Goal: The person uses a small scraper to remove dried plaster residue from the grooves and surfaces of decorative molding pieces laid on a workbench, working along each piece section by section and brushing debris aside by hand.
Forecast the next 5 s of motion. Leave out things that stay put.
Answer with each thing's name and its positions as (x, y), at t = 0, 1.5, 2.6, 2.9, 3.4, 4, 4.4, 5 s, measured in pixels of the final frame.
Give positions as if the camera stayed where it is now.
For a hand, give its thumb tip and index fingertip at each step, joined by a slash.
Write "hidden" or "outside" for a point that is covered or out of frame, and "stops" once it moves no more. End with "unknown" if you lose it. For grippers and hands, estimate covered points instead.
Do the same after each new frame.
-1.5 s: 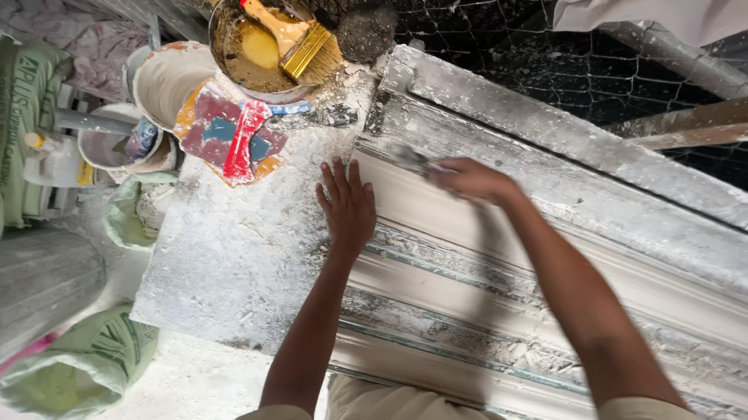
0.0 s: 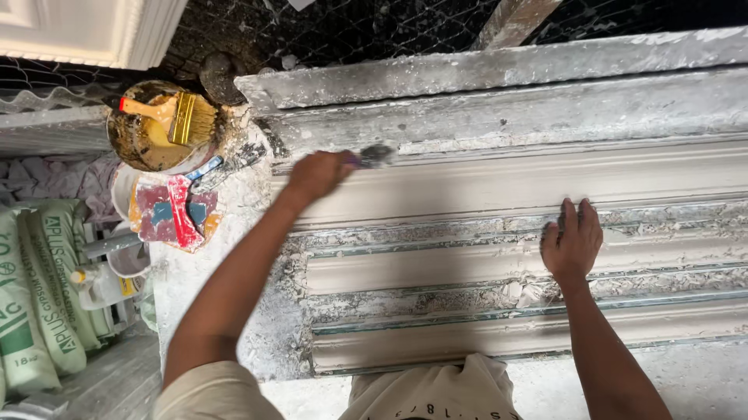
small metal scraper with purple handle: (362, 157) (355, 165) (559, 160) (422, 154) (496, 140) (437, 146) (508, 141) (541, 142)
left hand: (350, 167)/(350, 162) (341, 181)/(345, 168) (543, 169)/(541, 167) (418, 165)/(419, 159) (488, 145)/(482, 138) (402, 151)/(426, 137) (475, 138)/(495, 132) (537, 153)/(545, 136)
right hand: (552, 226)/(567, 201) (548, 226)/(564, 203) (546, 227)/(563, 202) (534, 225)/(554, 203) (563, 221)/(582, 193) (673, 208)/(692, 187) (681, 216)/(698, 194) (679, 219)/(695, 195)

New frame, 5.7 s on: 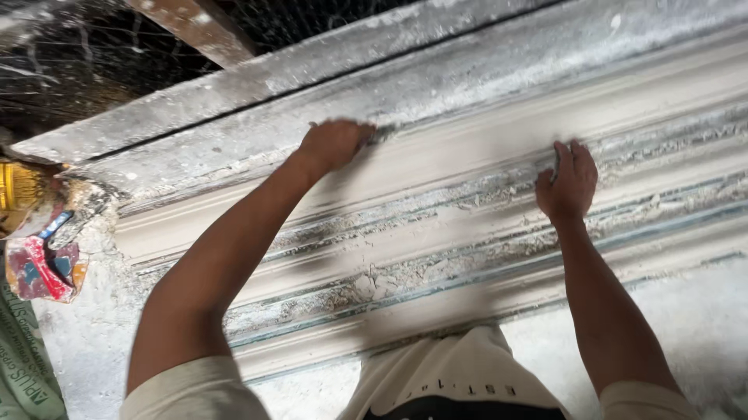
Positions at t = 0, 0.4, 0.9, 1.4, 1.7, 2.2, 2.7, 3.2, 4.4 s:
small metal scraper with purple handle: (376, 135) (382, 149) (368, 148) (508, 110) (387, 127) (532, 81) (445, 108) (495, 109) (676, 61)
left hand: (361, 140)/(377, 130) (359, 173)/(377, 161) (342, 159)/(366, 143) (497, 112)/(496, 107) (353, 131)/(371, 115) (511, 85)/(520, 74) (447, 118)/(442, 107) (460, 132)/(481, 111) (666, 66)/(657, 67)
right hand: (549, 170)/(557, 142) (545, 171)/(557, 145) (544, 174)/(555, 147) (544, 171)/(555, 144) (535, 171)/(549, 145) (526, 177)/(539, 148) (658, 140)/(667, 116) (671, 139)/(676, 114) (675, 141)/(678, 117)

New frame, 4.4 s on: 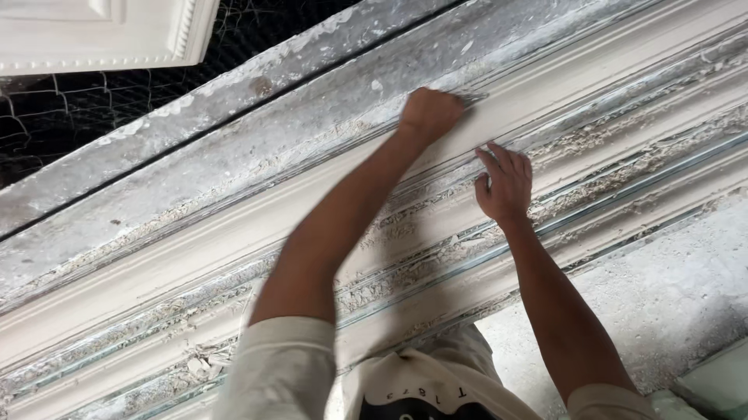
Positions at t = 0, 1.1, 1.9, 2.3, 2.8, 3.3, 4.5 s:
small metal scraper with purple handle: (466, 102) (289, 164) (302, 163) (383, 119) (458, 80) (511, 56) (377, 118)
left hand: (458, 107)/(455, 107) (290, 166)/(282, 165) (273, 173)/(292, 151) (343, 128)/(364, 111) (434, 90)/(446, 80) (493, 61)/(492, 59) (375, 120)/(366, 111)
right hand: (486, 174)/(481, 152) (550, 125)/(555, 98) (559, 127)/(559, 103) (564, 129)/(561, 106) (564, 127)/(560, 103) (563, 128)/(560, 102) (682, 80)/(689, 55)

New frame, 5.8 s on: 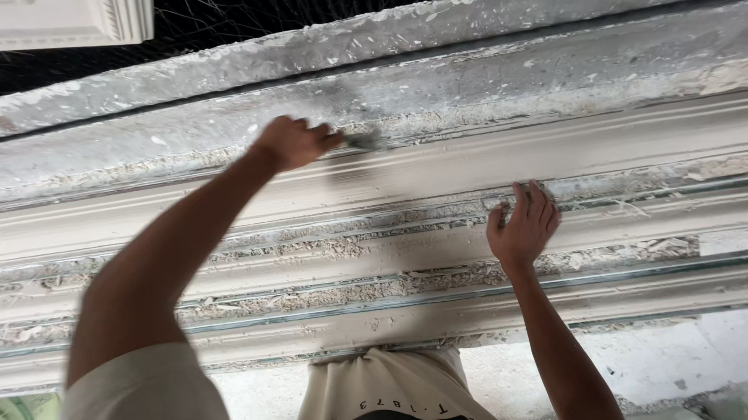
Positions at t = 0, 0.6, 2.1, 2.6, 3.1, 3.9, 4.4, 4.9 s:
small metal scraper with purple handle: (351, 140) (314, 149) (347, 156) (529, 128) (352, 154) (306, 148) (283, 154) (479, 118)
left hand: (340, 144)/(357, 127) (295, 163)/(299, 142) (326, 173)/(328, 153) (509, 133)/(505, 134) (326, 161)/(342, 145) (303, 157)/(294, 149) (281, 157)/(272, 149) (470, 123)/(455, 121)
right hand: (503, 207)/(517, 186) (506, 204)/(517, 184) (505, 206)/(517, 185) (510, 206)/(521, 183) (507, 204)/(516, 183) (631, 186)/(650, 160) (637, 179)/(654, 156) (640, 184)/(652, 156)

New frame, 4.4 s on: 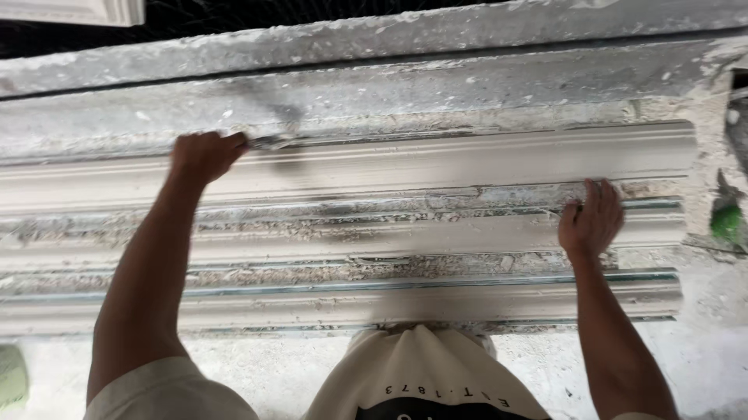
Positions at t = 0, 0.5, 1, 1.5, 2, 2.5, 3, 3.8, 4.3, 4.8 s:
small metal scraper with purple handle: (259, 144) (438, 129) (449, 122) (429, 131) (470, 129) (479, 130) (488, 140) (475, 139) (492, 133) (513, 130)
left hand: (256, 145)/(250, 138) (430, 132)/(418, 130) (445, 127)/(433, 124) (409, 131)/(429, 121) (442, 133)/(454, 117) (451, 133)/(457, 128) (444, 147)/(464, 131) (457, 143)/(478, 134) (478, 134)/(497, 126) (475, 130)/(500, 124)
right hand: (575, 198)/(591, 179) (577, 202)/(589, 178) (578, 200)/(587, 177) (576, 209)/(582, 187) (575, 211)/(580, 191) (576, 210)/(581, 190) (577, 212)/(582, 193) (580, 209)/(587, 190) (576, 206)/(586, 187) (647, 193)/(678, 173)

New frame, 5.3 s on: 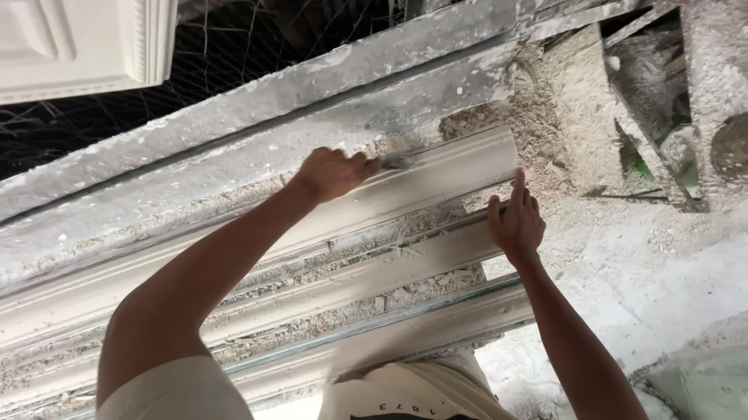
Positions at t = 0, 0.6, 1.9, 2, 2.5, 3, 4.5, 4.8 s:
small metal scraper with purple handle: (389, 162) (441, 147) (356, 252) (322, 294) (227, 405) outside outside outside
left hand: (343, 179)/(364, 164) (402, 156)/(423, 141) (354, 278)/(345, 258) (331, 318)/(317, 302) outside/(225, 411) outside outside outside
right hand: (494, 198)/(522, 167) (492, 197)/(524, 168) (499, 177)/(523, 149) (498, 172)/(513, 144) (256, 322)/(257, 312) outside outside outside

